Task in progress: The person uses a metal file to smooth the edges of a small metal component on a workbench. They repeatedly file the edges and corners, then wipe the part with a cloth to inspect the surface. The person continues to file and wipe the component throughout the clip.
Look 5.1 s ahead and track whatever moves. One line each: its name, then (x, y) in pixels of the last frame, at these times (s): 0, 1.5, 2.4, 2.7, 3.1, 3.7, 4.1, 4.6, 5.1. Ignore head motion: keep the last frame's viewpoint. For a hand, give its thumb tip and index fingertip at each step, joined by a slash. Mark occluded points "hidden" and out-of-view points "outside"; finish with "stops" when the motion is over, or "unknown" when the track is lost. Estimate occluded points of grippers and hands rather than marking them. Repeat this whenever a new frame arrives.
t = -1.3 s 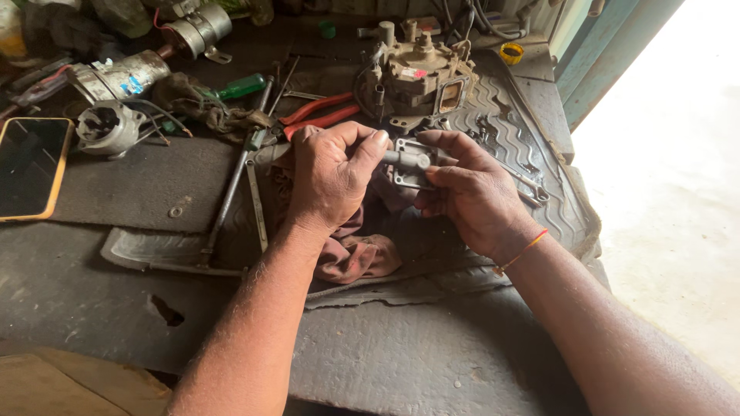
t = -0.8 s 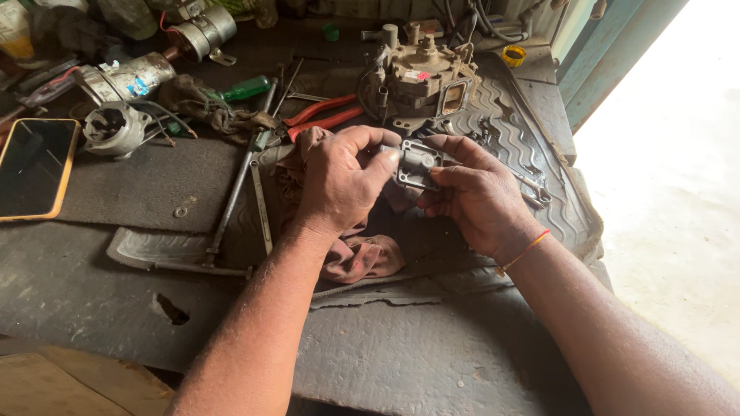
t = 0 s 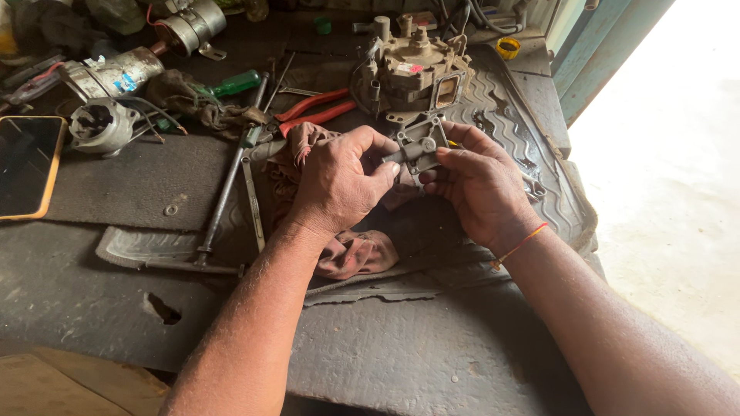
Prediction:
small square metal housing with pipe: (421, 147) (423, 153) (418, 153) (418, 150) (418, 149) (403, 129) (404, 128) (410, 137) (411, 164)
left hand: (396, 165)/(391, 153) (412, 198)/(402, 172) (427, 211)/(400, 96) (427, 210)/(398, 95) (428, 210)/(399, 93) (412, 181)/(376, 83) (409, 188)/(382, 86) (397, 159)/(377, 95) (391, 148)/(385, 159)
right hand: (442, 153)/(433, 127) (439, 153)/(431, 124) (436, 151)/(428, 125) (436, 151)/(427, 126) (436, 150)/(427, 128) (415, 163)/(409, 181) (414, 166)/(403, 172) (443, 145)/(436, 137) (443, 139)/(432, 129)

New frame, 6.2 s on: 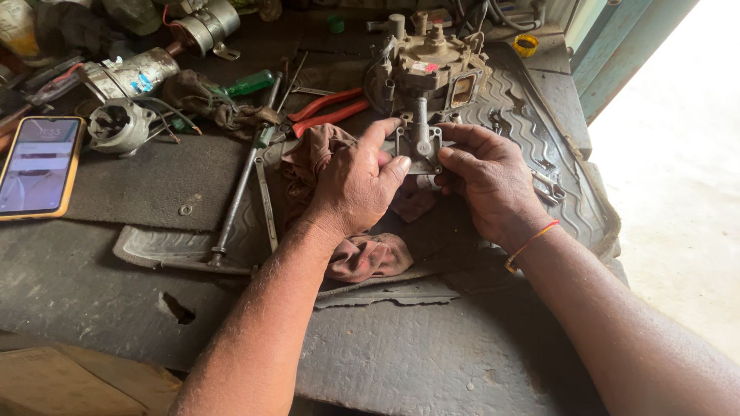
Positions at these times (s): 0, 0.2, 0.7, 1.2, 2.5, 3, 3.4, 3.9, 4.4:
small square metal housing with pipe: (420, 149) (421, 148) (420, 149) (415, 143) (405, 169) (400, 170) (400, 169) (388, 159) (354, 126)
reddish-pink cloth rag: (364, 248) (364, 248) (364, 248) (364, 248) (364, 248) (364, 248) (364, 248) (364, 248) (347, 230)
left hand: (405, 162)/(394, 121) (411, 172)/(396, 120) (409, 174)/(396, 120) (432, 170)/(393, 110) (402, 142)/(410, 169) (383, 123)/(403, 161) (385, 123)/(405, 151) (369, 116)/(383, 142) (310, 99)/(358, 120)
right hand: (442, 152)/(437, 130) (443, 151)/(436, 132) (437, 158)/(433, 123) (433, 157)/(431, 128) (412, 176)/(424, 152) (425, 155)/(420, 162) (431, 152)/(419, 155) (470, 155)/(463, 148) (364, 255)/(353, 239)

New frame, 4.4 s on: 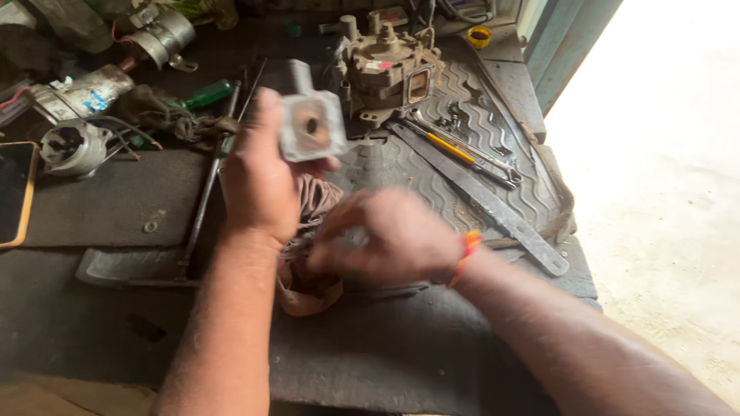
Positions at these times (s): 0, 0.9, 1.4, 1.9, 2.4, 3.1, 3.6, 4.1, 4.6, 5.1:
small square metal housing with pipe: (311, 125) (333, 152) (322, 157) (328, 160) (331, 160) (334, 162) (338, 160) (342, 158) (345, 162) (344, 164)
flat metal file: (480, 196) (425, 135) (339, 186) (337, 184) (342, 184) (337, 171) (345, 180) (355, 165) (359, 151) (358, 154)
reddish-pink cloth rag: (310, 231) (249, 215) stops
left hand: (260, 101)/(316, 118) (305, 114)/(342, 112) (273, 107)/(326, 120) (289, 111)/(334, 122) (294, 110)/(337, 124) (303, 115)/(344, 128) (304, 110)/(345, 121) (306, 109)/(351, 116) (313, 113)/(359, 117) (314, 110)/(356, 114)
right hand: (333, 255)/(321, 239) (446, 156)/(430, 125) (362, 209)/(340, 174) (360, 202)/(341, 167) (359, 201)/(342, 168) (363, 190)/(346, 158) (362, 198)/(346, 163) (365, 176)/(353, 144) (373, 169)/(362, 138) (375, 164)/(361, 137)

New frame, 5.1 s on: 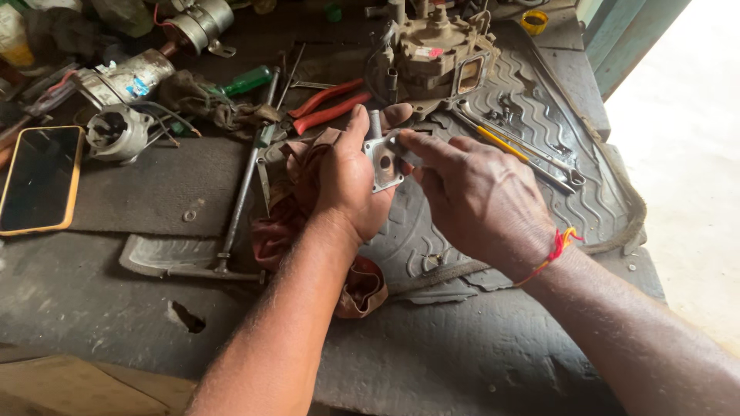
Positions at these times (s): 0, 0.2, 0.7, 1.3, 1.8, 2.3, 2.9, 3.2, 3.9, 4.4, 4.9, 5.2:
flat metal file: (410, 155) (409, 149) (409, 147) (410, 148) (409, 145) (413, 143) (398, 154) (399, 154) (392, 159) (397, 163) (399, 164) (404, 162)
right hand: (422, 164)/(408, 135) (424, 160)/(407, 128) (419, 164)/(403, 132) (420, 162)/(405, 131) (420, 160)/(406, 131) (417, 158)/(405, 130) (413, 164)/(397, 134) (412, 166)/(394, 132) (403, 181)/(386, 140) (399, 180)/(384, 145) (401, 182)/(391, 150) (406, 181)/(398, 149)

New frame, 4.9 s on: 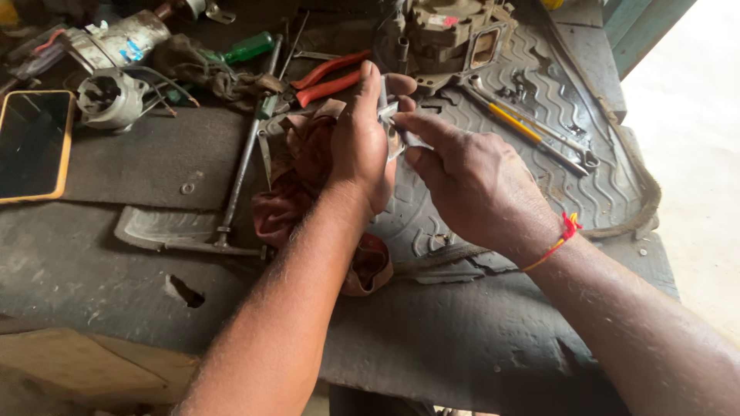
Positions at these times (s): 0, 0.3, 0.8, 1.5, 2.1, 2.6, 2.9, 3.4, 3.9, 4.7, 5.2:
small square metal housing with pipe: (391, 132) (395, 132) (393, 132) (395, 131) (398, 132) (381, 121) (383, 124) stops
flat metal file: (410, 138) (415, 136) (412, 141) (420, 133) (425, 128) (412, 157) (409, 148) (408, 157) (400, 156) (398, 142) (418, 161)
left hand: (364, 67)/(405, 88) (369, 67)/(410, 90) (362, 65)/(411, 89) (364, 61)/(410, 88) (373, 65)/(417, 90) (347, 67)/(395, 69) (364, 73)/(400, 67) (366, 74)/(403, 67) (366, 74)/(401, 70) (366, 76)/(401, 71) (363, 79)/(396, 80)
right hand: (412, 157)/(402, 123) (417, 157)/(409, 122) (414, 159)/(401, 123) (416, 149)/(408, 115) (417, 144)/(411, 110) (413, 172)/(403, 138) (408, 166)/(400, 133) (410, 170)/(397, 136) (407, 172)/(392, 139) (405, 157)/(390, 123) (423, 175)/(409, 144)

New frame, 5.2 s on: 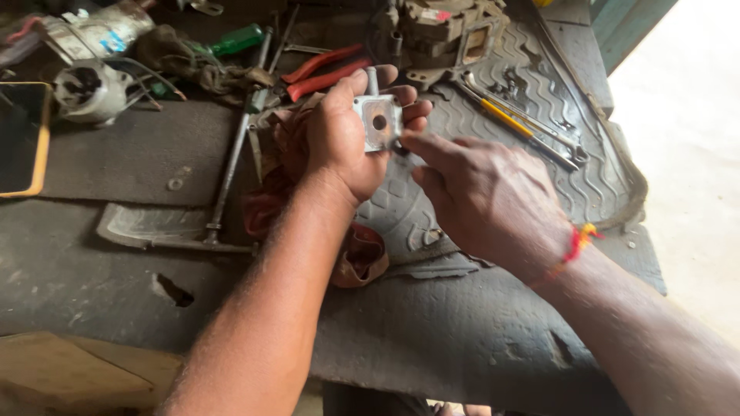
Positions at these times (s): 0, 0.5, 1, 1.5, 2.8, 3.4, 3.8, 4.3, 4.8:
small square metal housing with pipe: (378, 122) (381, 121) (383, 124) (384, 127) (395, 130) (388, 127) (389, 134) (394, 138) (388, 137)
flat metal file: (414, 157) (414, 133) (413, 153) (414, 133) (407, 127) (397, 142) (400, 133) stops
left hand: (358, 73)/(391, 75) (363, 71)/(394, 75) (363, 74)/(393, 79) (369, 76)/(397, 80) (383, 81)/(411, 88) (380, 78)/(406, 85) (372, 63)/(406, 91) (375, 53)/(417, 90) (358, 44)/(411, 92)
right hand: (419, 171)/(405, 140) (421, 147)/(411, 118) (416, 164)/(407, 131) (419, 145)/(412, 113) (409, 141)/(400, 106) (402, 158)/(391, 122) (405, 146)/(394, 110) (402, 151)/(391, 113) (400, 151)/(389, 113)

